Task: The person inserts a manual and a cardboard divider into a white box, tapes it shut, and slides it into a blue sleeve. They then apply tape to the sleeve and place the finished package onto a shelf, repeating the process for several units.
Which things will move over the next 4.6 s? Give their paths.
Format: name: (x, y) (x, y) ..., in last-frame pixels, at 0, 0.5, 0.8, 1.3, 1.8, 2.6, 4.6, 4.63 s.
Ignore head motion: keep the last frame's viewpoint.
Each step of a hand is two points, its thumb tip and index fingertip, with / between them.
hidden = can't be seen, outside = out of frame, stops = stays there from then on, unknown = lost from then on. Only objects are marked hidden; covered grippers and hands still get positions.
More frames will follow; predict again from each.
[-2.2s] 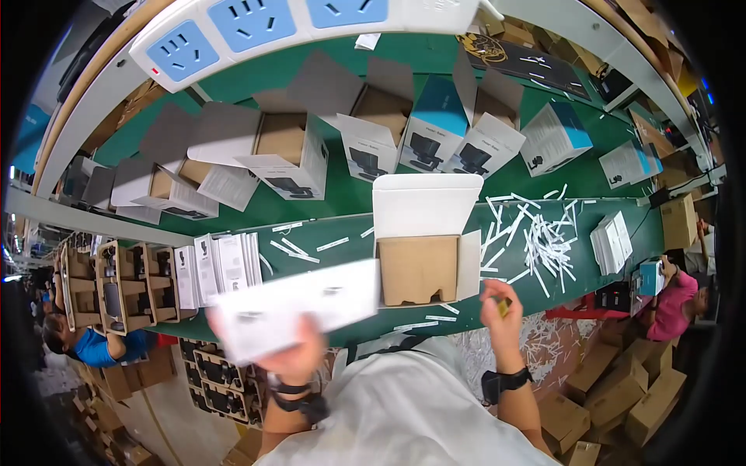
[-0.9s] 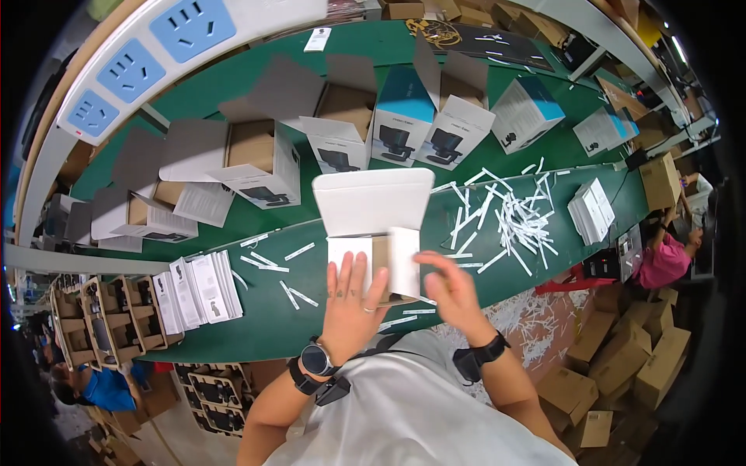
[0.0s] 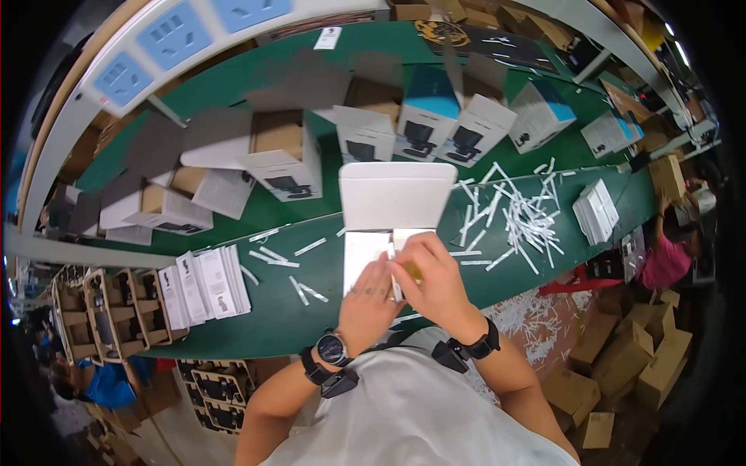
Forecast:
white product box with blue lid: (390, 256) (385, 249) (384, 256) (368, 271) (361, 275) (344, 271) (355, 135) (367, 135)
white product box with blue lid: (367, 121) (367, 121) (367, 121) (367, 121) (367, 121) (367, 121) (421, 233) (412, 236)
small yellow tool: (411, 270) (370, 251) (371, 261) (372, 281) (373, 304) hidden hidden hidden
left hand: (398, 299)/(399, 269) (404, 298)/(398, 284) (400, 303)/(399, 272) (383, 319)/(381, 284) (371, 323)/(368, 306) (338, 310)/(336, 286) (381, 172)/(369, 143) (370, 193)/(362, 169)
right hand: (395, 263)/(403, 256) (351, 254)/(362, 247) (407, 251)/(404, 243) (389, 280)/(373, 268) (361, 311)/(358, 296) (388, 304)/(386, 287) (445, 230)/(446, 231) (437, 237)/(438, 237)

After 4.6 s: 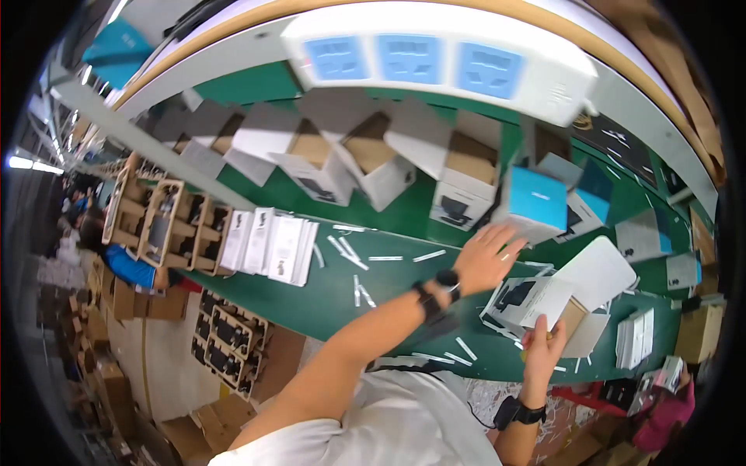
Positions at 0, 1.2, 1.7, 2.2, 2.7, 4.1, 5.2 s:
white product box with blue lid: (548, 308) (454, 296) (455, 292) (455, 295) (450, 290) (429, 298) (415, 273)
small yellow tool: hidden hidden hidden (504, 315) hidden (427, 321) (493, 270)
left hand: (506, 251)/(509, 227) (414, 302)/(419, 307) (442, 332)/(453, 294) (441, 337)/(468, 309) (441, 335)/(446, 321) (411, 342)/(419, 318) (404, 321)/(421, 298)
right hand: (542, 311)/(541, 311) (462, 316)/(484, 304) (481, 333)/(477, 313) (499, 306)/(505, 303) (438, 279)/(444, 279) (412, 325)/(421, 316) (458, 270)/(476, 238)

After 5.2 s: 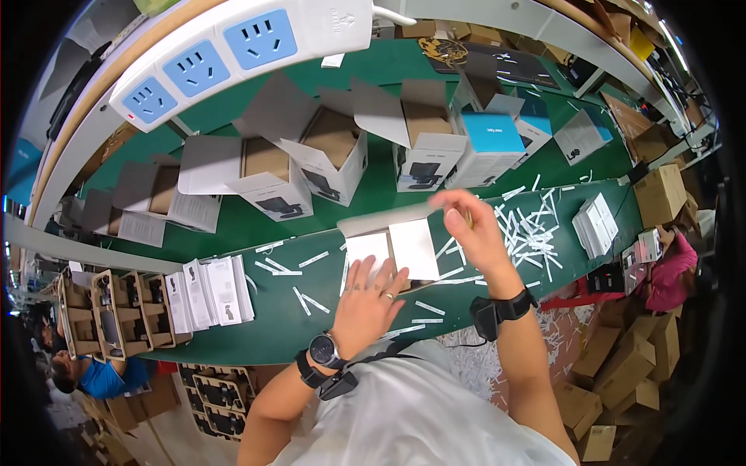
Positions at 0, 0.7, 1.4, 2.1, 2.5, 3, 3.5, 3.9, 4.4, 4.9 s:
white product box with blue lid: (487, 147) (487, 147) (487, 147) (487, 147) (487, 147) (491, 136) (542, 145) (547, 128) stops
white product box with blue lid: (390, 252) (385, 266) (372, 271) (366, 275) (352, 285) (203, 228) (209, 219) stops
white product box with blue lid: (427, 146) (427, 146) (427, 146) (427, 146) (427, 146) (427, 146) (427, 146) (427, 146) (470, 125) (520, 195)
white product box with blue lid: (490, 96) (490, 96) (490, 96) (490, 96) (490, 96) (490, 96) (490, 96) (509, 119) (498, 131) (549, 213)
left hand: (397, 303)/(404, 274) (359, 308)/(353, 279) (338, 309)/(342, 289) (361, 308)/(358, 276) (342, 322)/(338, 262) (207, 225)/(172, 212) (383, 172)/(381, 161) (393, 210)/(369, 182) (436, 170)/(423, 166) (489, 252)/(494, 240)
right hand: (432, 230)/(435, 194) (407, 298)/(415, 270) (391, 304)/(400, 282) (387, 305)/(387, 271) (376, 302)/(370, 268) (518, 145)/(527, 152) (559, 146)/(555, 156) (513, 114)/(522, 95) (506, 150)/(508, 147) (574, 250)/(580, 242)

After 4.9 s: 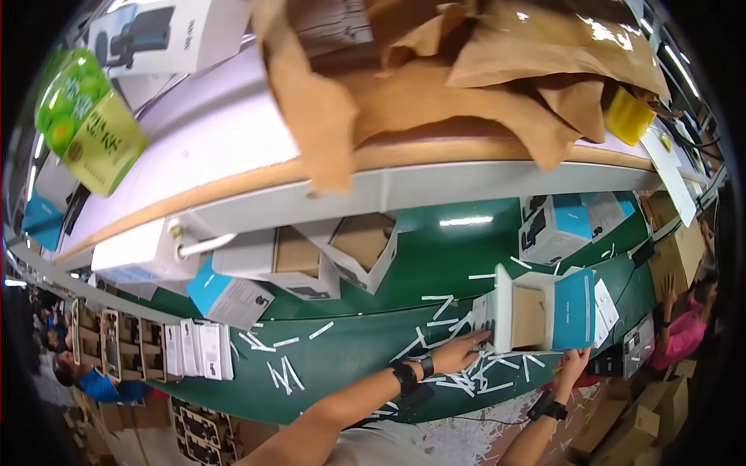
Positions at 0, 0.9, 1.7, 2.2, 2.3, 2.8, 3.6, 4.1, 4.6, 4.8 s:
white product box with blue lid: (487, 319) (368, 377) (309, 395) (283, 382) (283, 387) (286, 385) (281, 388) (290, 382) (288, 384) (293, 381)
white product box with blue lid: (543, 312) (508, 324) stops
white folded manual: hidden (185, 349) (263, 423) (255, 378) (260, 381) (270, 376) hidden hidden hidden hidden
small yellow tool: hidden hidden hidden (351, 406) (361, 405) hidden hidden (357, 380) (325, 392) (318, 388)
left hand: (473, 353)/(480, 342) (207, 352)/(191, 344) (270, 425)/(262, 418) (291, 410)/(249, 379) (277, 404)/(242, 377) (280, 391)/(266, 377) (271, 397)/(251, 392) (321, 410)/(314, 381) (325, 412)/(322, 387) (322, 412)/(323, 402)
right hand: (569, 346)/(577, 337) (401, 377)/(413, 366) (345, 402)/(354, 375) (335, 399)/(343, 372) (344, 407)/(352, 373) (330, 407)/(319, 384) (331, 405)/(322, 385) (347, 374)/(349, 371) (310, 381)/(317, 381) (281, 367)/(284, 363)

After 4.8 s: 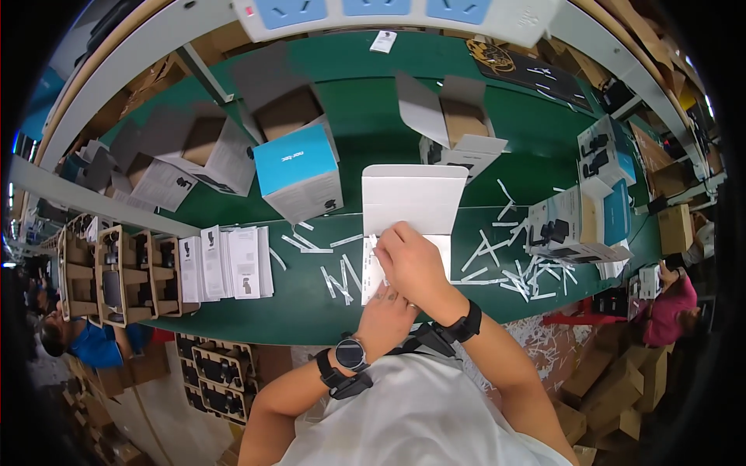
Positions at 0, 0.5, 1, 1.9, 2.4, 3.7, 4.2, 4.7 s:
white product box with blue lid: (407, 262) (386, 265) (382, 266) (391, 277) (381, 278) (371, 281) (390, 269) (391, 264)
small yellow tool: (433, 269) (408, 260) (385, 251) (415, 289) hidden (453, 307) (448, 310) (444, 312)
left hand: (413, 307)/(414, 294) (413, 310)/(416, 296) (410, 309)/(411, 298) (397, 306)/(396, 289) (397, 317)/(395, 298) (389, 314)/(390, 294) (374, 311)/(377, 287) (364, 312)/(378, 293)
right hand: (377, 252)/(384, 245) (376, 251)/(382, 249) (370, 252)/(382, 247) (406, 294)/(404, 283) (395, 294)/(402, 288) (445, 314)/(451, 297) (419, 309)/(426, 290) (417, 312)/(416, 296)

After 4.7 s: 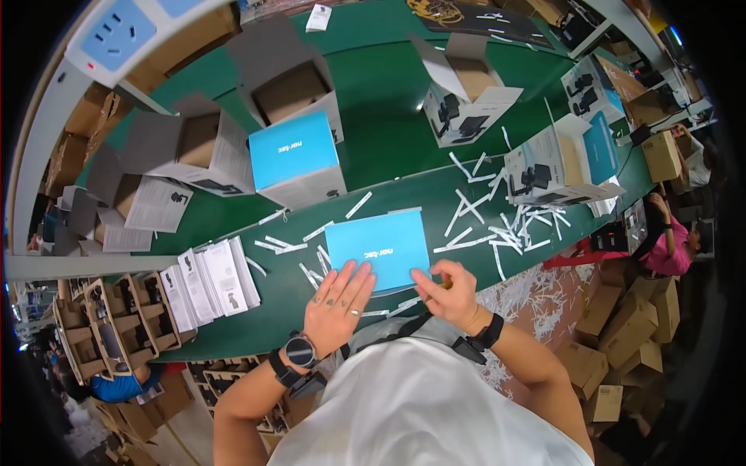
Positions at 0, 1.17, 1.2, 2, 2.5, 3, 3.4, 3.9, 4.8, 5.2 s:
white product box with blue lid: (297, 161) (365, 123) (351, 129) (516, 96) stops
white product box with blue lid: (377, 252) (518, 41) stops
white product box with blue lid: (466, 99) (498, 108) (498, 108) (474, 266) (401, 239) (403, 261) (390, 245) (377, 244) (379, 247) (383, 242)
white folded manual: hidden hidden hidden (194, 285) (191, 277) (374, 295) hidden hidden hidden hidden
small yellow tool: (445, 282) hidden hidden hidden hidden hidden hidden hidden (439, 238) (361, 232)
left hand: (363, 300)/(372, 278) (369, 119)/(338, 104) (327, 137)/(288, 126) (269, 240)/(262, 234) (203, 289)/(201, 291) (346, 301)/(339, 298) (346, 272)/(314, 246) (405, 287)/(406, 248) (402, 290)/(408, 254) (407, 289)/(408, 266)
right hand: (417, 288)/(412, 272) (503, 124)/(500, 120) (504, 135)/(500, 130) (472, 305)/(471, 298) (363, 217)/(370, 205) (429, 314)/(444, 286) (421, 270)/(428, 233) (450, 250)/(444, 233) (420, 235)/(433, 228) (347, 236)/(356, 227)

